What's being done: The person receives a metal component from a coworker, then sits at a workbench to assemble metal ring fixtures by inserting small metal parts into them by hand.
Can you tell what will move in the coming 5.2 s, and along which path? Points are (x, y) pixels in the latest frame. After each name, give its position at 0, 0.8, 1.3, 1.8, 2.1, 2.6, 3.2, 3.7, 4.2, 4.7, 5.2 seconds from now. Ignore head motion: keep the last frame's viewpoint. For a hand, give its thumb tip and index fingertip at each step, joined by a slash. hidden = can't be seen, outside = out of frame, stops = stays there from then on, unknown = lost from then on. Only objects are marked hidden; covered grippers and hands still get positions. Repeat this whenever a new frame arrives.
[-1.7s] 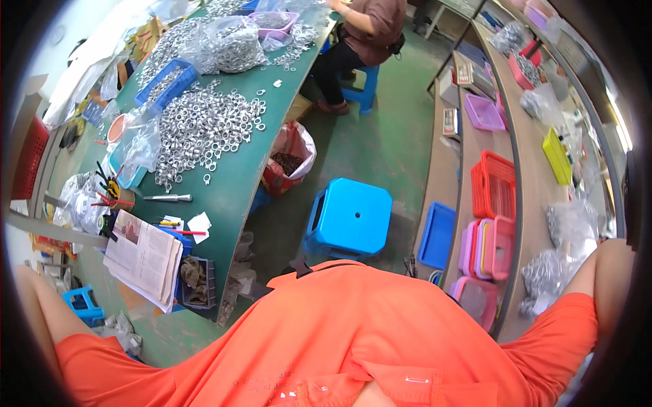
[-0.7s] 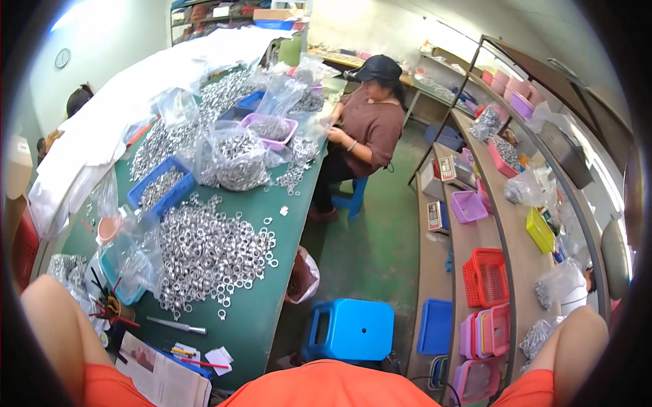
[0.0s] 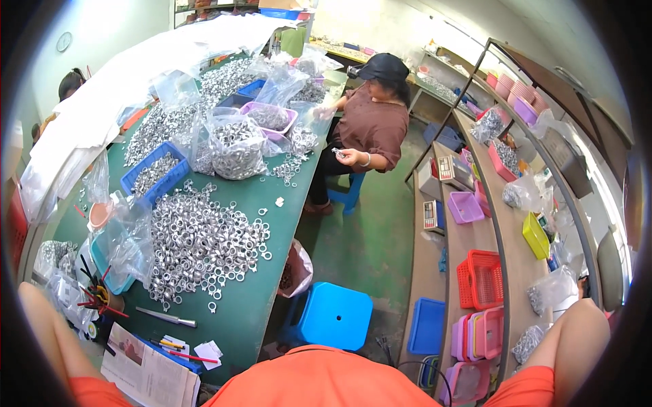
silver metal ring fixture: (337, 153) (337, 153) (337, 153) (337, 153) (337, 153) (337, 153) (333, 175) (332, 164) (349, 139) (348, 138) (335, 139)
left hand: (160, 268)/(136, 244) (248, 325)/(205, 315) outside (268, 369)/(266, 363) (363, 350)/(340, 352) (373, 327)/(352, 331) (358, 239)/(344, 238) (329, 191)/(314, 182) (337, 156)/(333, 156) (341, 152)/(339, 152) (325, 150)/(329, 153)

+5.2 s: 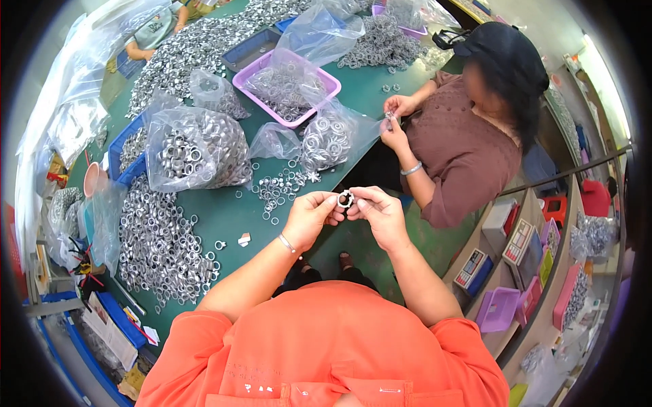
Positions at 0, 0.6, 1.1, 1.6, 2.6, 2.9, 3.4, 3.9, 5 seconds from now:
silver metal ring fixture: (345, 199) (372, 151) (335, 99) (352, 129) (373, 129) (376, 125) (374, 124) (374, 119) (373, 107)
left hand: (334, 195)/(343, 198) (297, 200)/(299, 196) (271, 237)/(274, 235) (276, 231)/(279, 229) (277, 230)/(280, 229) (277, 228)/(281, 228) (277, 228)/(279, 228) (279, 230)/(281, 229) (277, 234)/(280, 233)
right hand: (357, 201)/(349, 191) (371, 150)/(369, 140) (336, 97)/(334, 95) (350, 128)/(351, 125) (371, 134)/(372, 126) (372, 124)/(376, 121) (379, 119)/(373, 121) (370, 122)/(375, 114) (378, 120)/(382, 110)

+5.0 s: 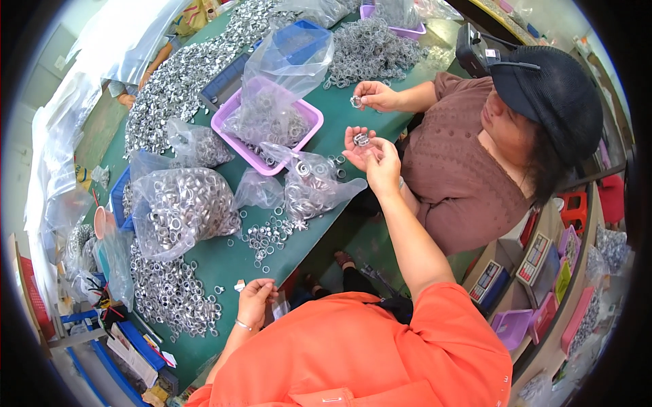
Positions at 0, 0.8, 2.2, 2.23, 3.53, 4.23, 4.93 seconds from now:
silver metal ring fixture: hidden hidden hidden hidden hidden (359, 98) (358, 161)
left hand: (268, 283)/(272, 281) (219, 350)/(207, 352) (190, 324)/(186, 330) (189, 326)/(186, 331) (190, 334)/(188, 336) (189, 333)/(186, 335) (186, 326)/(186, 331)
right hand: (367, 154)/(372, 142) (292, 309)/(287, 303) (311, 294)/(314, 287) (314, 296)/(316, 288) (358, 83)/(361, 81) (358, 98)/(358, 96) (361, 162)/(358, 152)

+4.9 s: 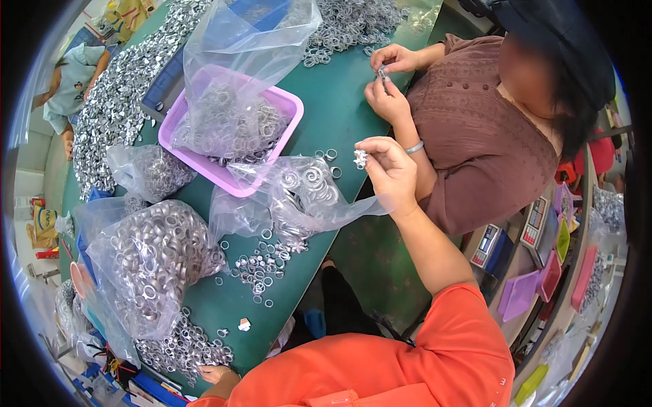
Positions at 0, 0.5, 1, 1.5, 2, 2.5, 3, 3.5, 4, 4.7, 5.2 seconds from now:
silver metal ring fixture: (361, 158) (360, 157) (361, 153) (361, 153) (360, 154) (363, 159) (361, 162) (367, 154) (327, 111) (319, 112) (319, 112)
right hand: (364, 158)/(359, 146) (366, 153)/(368, 141) (369, 150)/(368, 138) (363, 153)/(356, 138) (363, 163)/(355, 137) (361, 169)/(355, 141) (360, 164)/(364, 153) (370, 149)/(368, 144) (334, 110)/(330, 104) (320, 68)/(327, 68) (321, 90)/(330, 86)

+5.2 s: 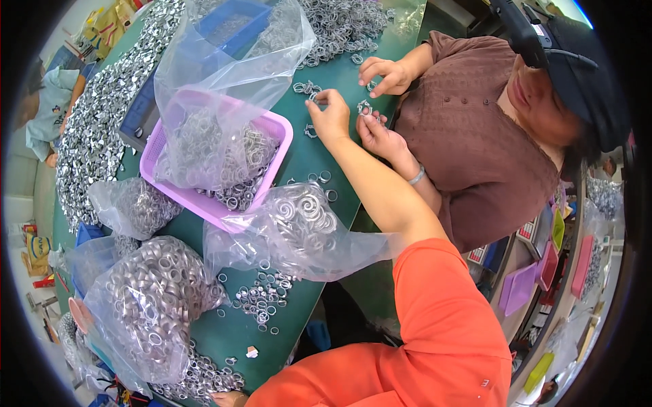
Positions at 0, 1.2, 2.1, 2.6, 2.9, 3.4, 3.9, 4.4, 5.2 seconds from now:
silver metal ring fixture: (316, 98) (347, 183) (360, 195) (358, 198) (357, 200) (353, 203) (362, 208) (335, 134) (314, 137)
right hand: (308, 104)/(318, 100) (354, 185)/(353, 174) (360, 191)/(351, 185) (356, 195)/(348, 190) (355, 195)/(347, 191) (350, 196)/(342, 194) (358, 200)/(350, 197) (330, 138)/(327, 129) (401, 87)/(397, 80)

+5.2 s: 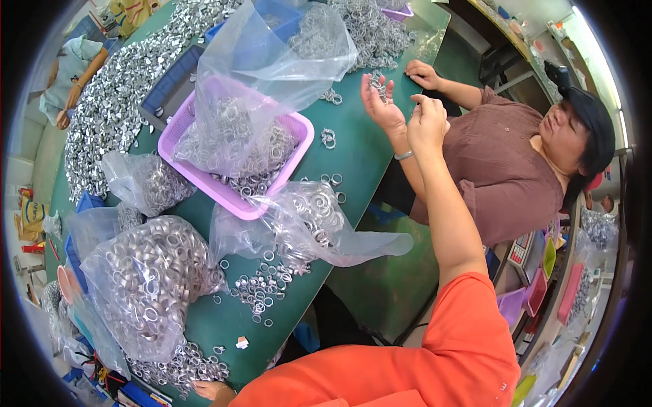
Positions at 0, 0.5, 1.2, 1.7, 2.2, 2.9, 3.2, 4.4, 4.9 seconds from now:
blue plastic stool: (307, 337) (307, 337) (307, 337) (307, 337) (292, 369) (304, 368) (300, 367) (304, 368) hidden
left hand: (197, 383)/(189, 382) (196, 377)/(189, 378) (201, 377)/(200, 383) (198, 378)/(197, 383) (230, 395)/(224, 389) (260, 381)/(258, 375) outside/(286, 403) (240, 402)/(235, 392) (237, 399)/(233, 389)
right hand: (415, 107)/(412, 99) (392, 93)/(398, 81) (506, 312)/(499, 294) (340, 339)/(339, 337) (315, 366)/(314, 366) (341, 374)/(341, 371) (339, 360)/(340, 357) (309, 368)/(300, 357) (295, 339)/(293, 330)

